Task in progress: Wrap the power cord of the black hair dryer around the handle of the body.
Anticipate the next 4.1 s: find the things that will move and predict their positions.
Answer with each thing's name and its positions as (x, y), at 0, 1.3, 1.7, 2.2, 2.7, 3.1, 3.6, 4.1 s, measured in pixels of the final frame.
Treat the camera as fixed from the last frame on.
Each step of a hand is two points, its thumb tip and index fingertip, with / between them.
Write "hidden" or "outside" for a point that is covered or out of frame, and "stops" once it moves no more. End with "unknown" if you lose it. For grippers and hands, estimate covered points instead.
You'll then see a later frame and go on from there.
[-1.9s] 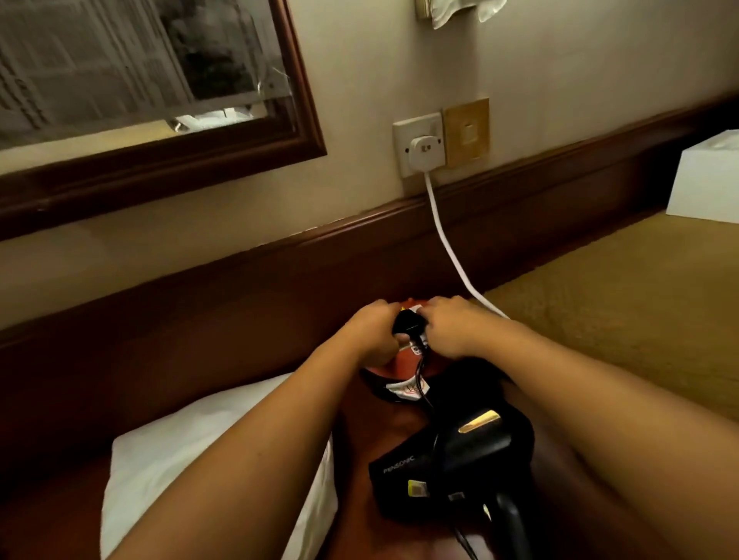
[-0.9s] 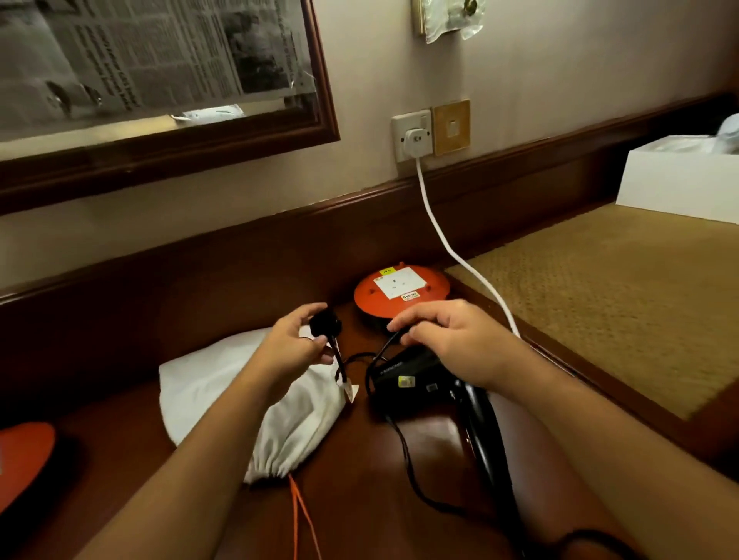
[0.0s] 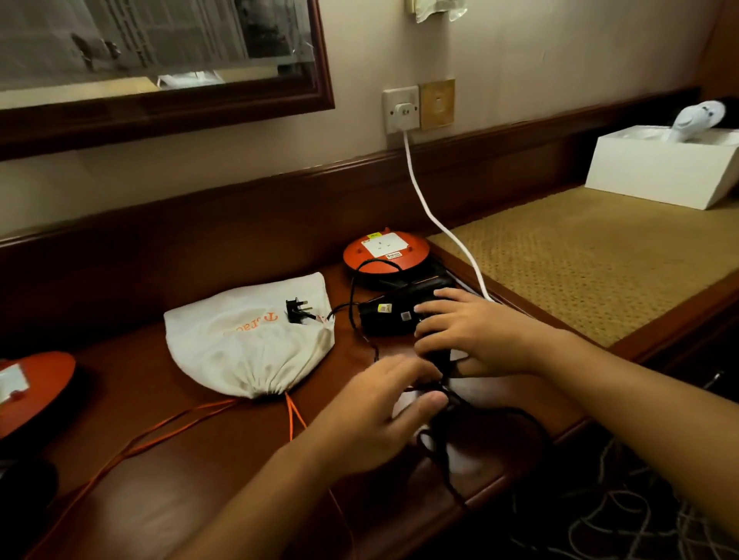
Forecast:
black hair dryer with cord: (418, 314) (543, 301) (512, 310) (501, 310) (528, 291) (504, 310) (533, 283) (522, 296)
left hand: (442, 394)/(443, 375) (285, 290)/(297, 292) (330, 283)/(331, 279) (358, 307)/(367, 311) (307, 281)/(319, 293) (326, 244)/(328, 272) (307, 330)/(320, 327) (320, 282)/(326, 299)
right hand: (445, 371)/(417, 352) (405, 288)/(424, 281) (379, 283)/(400, 279) (369, 274)/(393, 270) (402, 294)/(405, 278) (369, 353)/(377, 334) (403, 289)/(409, 273) (374, 322)/(388, 310)

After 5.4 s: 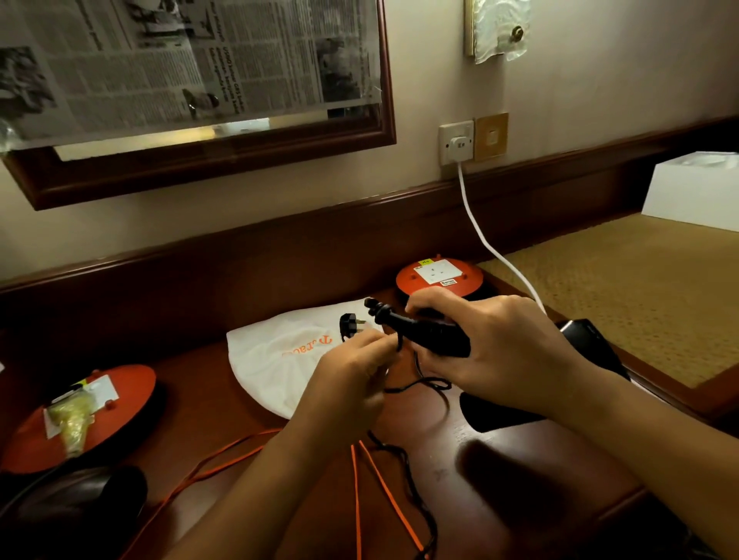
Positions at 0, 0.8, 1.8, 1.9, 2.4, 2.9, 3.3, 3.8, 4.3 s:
black hair dryer with cord: (548, 364) (581, 325) (560, 346) (566, 343) (597, 355) (645, 342) (613, 373) (635, 365) (605, 386)
left hand: (383, 362)/(402, 352) (391, 313)/(398, 340) (388, 333)/(404, 358) (379, 331)/(397, 358) (439, 376)/(427, 399) (430, 338)/(439, 348) (464, 384)/(450, 391) (429, 344)/(433, 347) (457, 401)/(462, 389)
right hand: (417, 348)/(413, 316) (478, 352)/(449, 332) (484, 347)/(473, 327) (494, 345)/(480, 325) (506, 354)/(501, 340) (551, 353)/(531, 337) (523, 358)/(514, 338) (536, 369)/(520, 356) (503, 369)/(497, 352)

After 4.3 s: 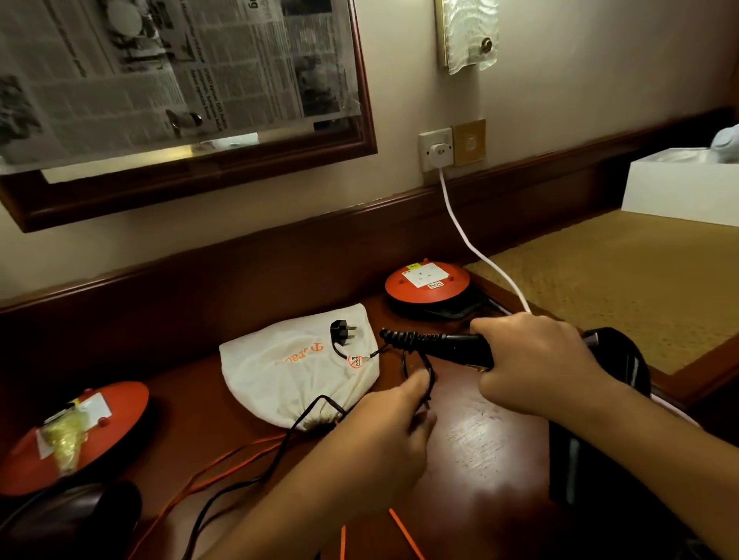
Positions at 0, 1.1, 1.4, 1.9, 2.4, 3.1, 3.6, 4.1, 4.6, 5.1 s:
black hair dryer with cord: (577, 375) (576, 348) (585, 329) (625, 323) (627, 346) (607, 353) (600, 360) (604, 354) (584, 339) (581, 345)
left hand: (439, 397)/(443, 385) (442, 376)/(428, 378) (414, 337)/(414, 332) (429, 316)/(434, 322) (478, 372)/(471, 395) (452, 372)/(465, 392) (436, 342)/(431, 342) (476, 403)/(460, 410) (413, 333)/(423, 333) (443, 335)/(433, 337)
right hand: (484, 365)/(478, 348) (488, 343)/(482, 328) (495, 358)/(481, 337) (532, 334)/(519, 324) (530, 339)/(529, 324) (518, 365)/(507, 349) (504, 376)/(487, 357) (499, 350)/(492, 330) (489, 342)/(473, 327) (474, 357)/(454, 339)

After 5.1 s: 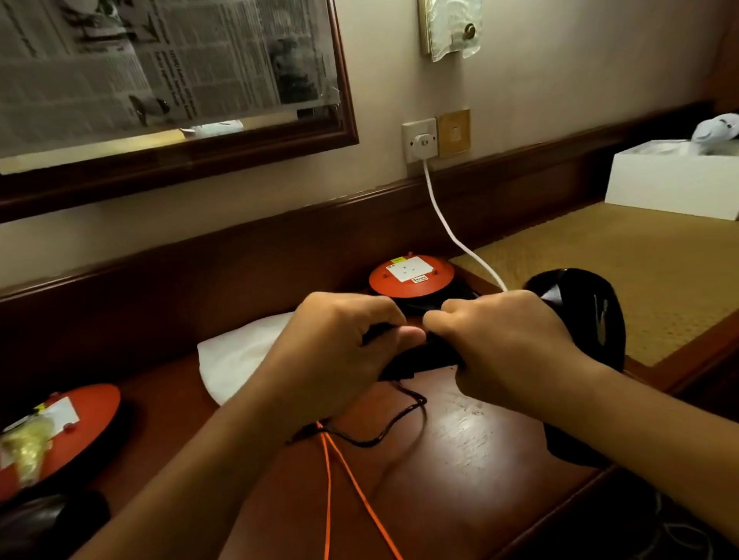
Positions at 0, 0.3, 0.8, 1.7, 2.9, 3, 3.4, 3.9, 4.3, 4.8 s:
black hair dryer with cord: (560, 341) (561, 328) (561, 352) (546, 310) (565, 296) (565, 300) (559, 317) (531, 305) (552, 281) (525, 283)
left hand: (419, 333)/(409, 335) (399, 337)/(408, 357) (425, 347)/(402, 350) (414, 293)/(402, 277) (420, 289)/(425, 284) (429, 289)/(432, 282) (432, 283)/(428, 307) (446, 304)/(442, 296) (429, 269)/(428, 235) (424, 281)/(415, 292)
right hand: (453, 353)/(434, 335) (465, 345)/(452, 325) (452, 362)/(434, 342) (437, 320)/(408, 298) (476, 310)/(464, 297) (477, 317)/(466, 302) (472, 321)/(463, 307) (443, 282)/(453, 264) (450, 279)/(438, 264) (475, 300)/(454, 284)

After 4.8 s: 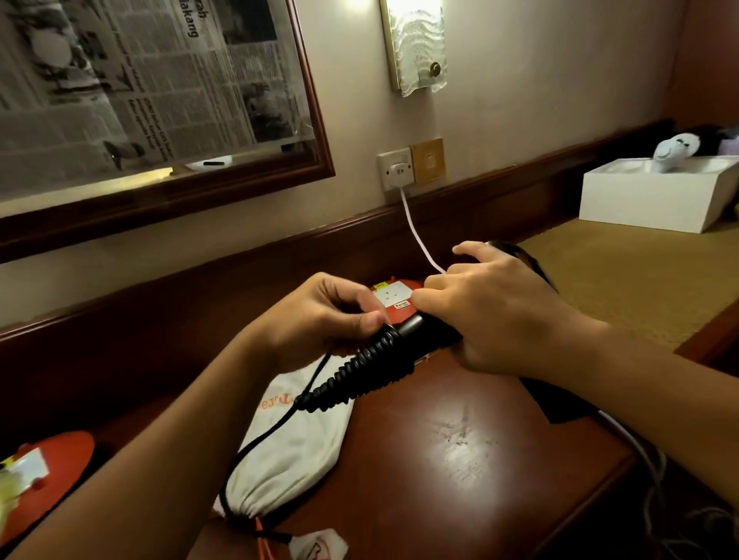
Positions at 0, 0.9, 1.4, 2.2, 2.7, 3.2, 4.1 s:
black hair dryer with cord: (491, 318) (485, 376) (485, 396) (517, 387) (517, 395) (543, 394) (493, 408)
left hand: (391, 322)/(386, 329) (412, 410)/(404, 402) (388, 425)/(401, 461) (427, 428)/(412, 421) (448, 438)/(485, 483) (431, 386)/(419, 397) (441, 419)/(444, 443)
right hand: (446, 334)/(425, 319) (444, 404)/(423, 389) (437, 419)/(420, 396) (477, 405)/(455, 397) (453, 385)/(442, 361) (463, 386)/(448, 374) (443, 406)/(441, 384)

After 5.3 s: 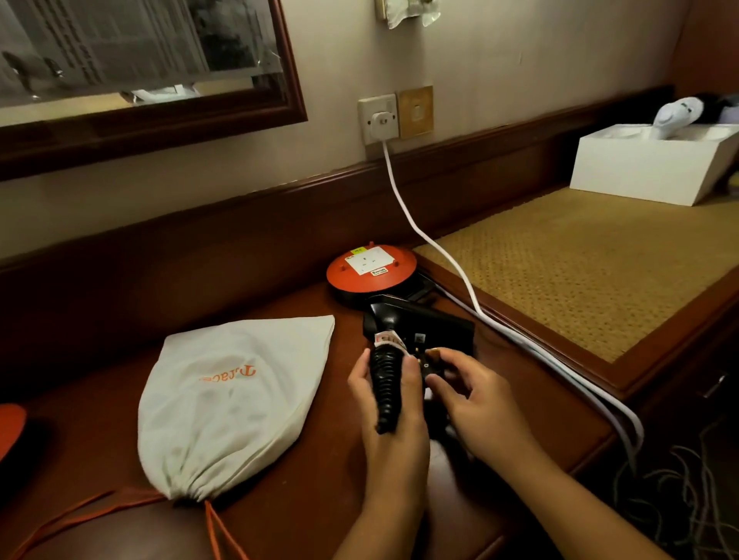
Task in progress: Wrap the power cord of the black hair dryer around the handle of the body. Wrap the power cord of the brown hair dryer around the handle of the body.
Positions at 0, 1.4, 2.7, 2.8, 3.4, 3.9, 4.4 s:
brown hair dryer with cord: outside outside outside outside outside outside (149, 340)
left hand: (421, 361)/(381, 342) (328, 446)/(324, 371) outside outside outside outside outside
right hand: (429, 379)/(428, 350) (355, 447)/(348, 378) outside outside outside outside (137, 349)/(194, 289)

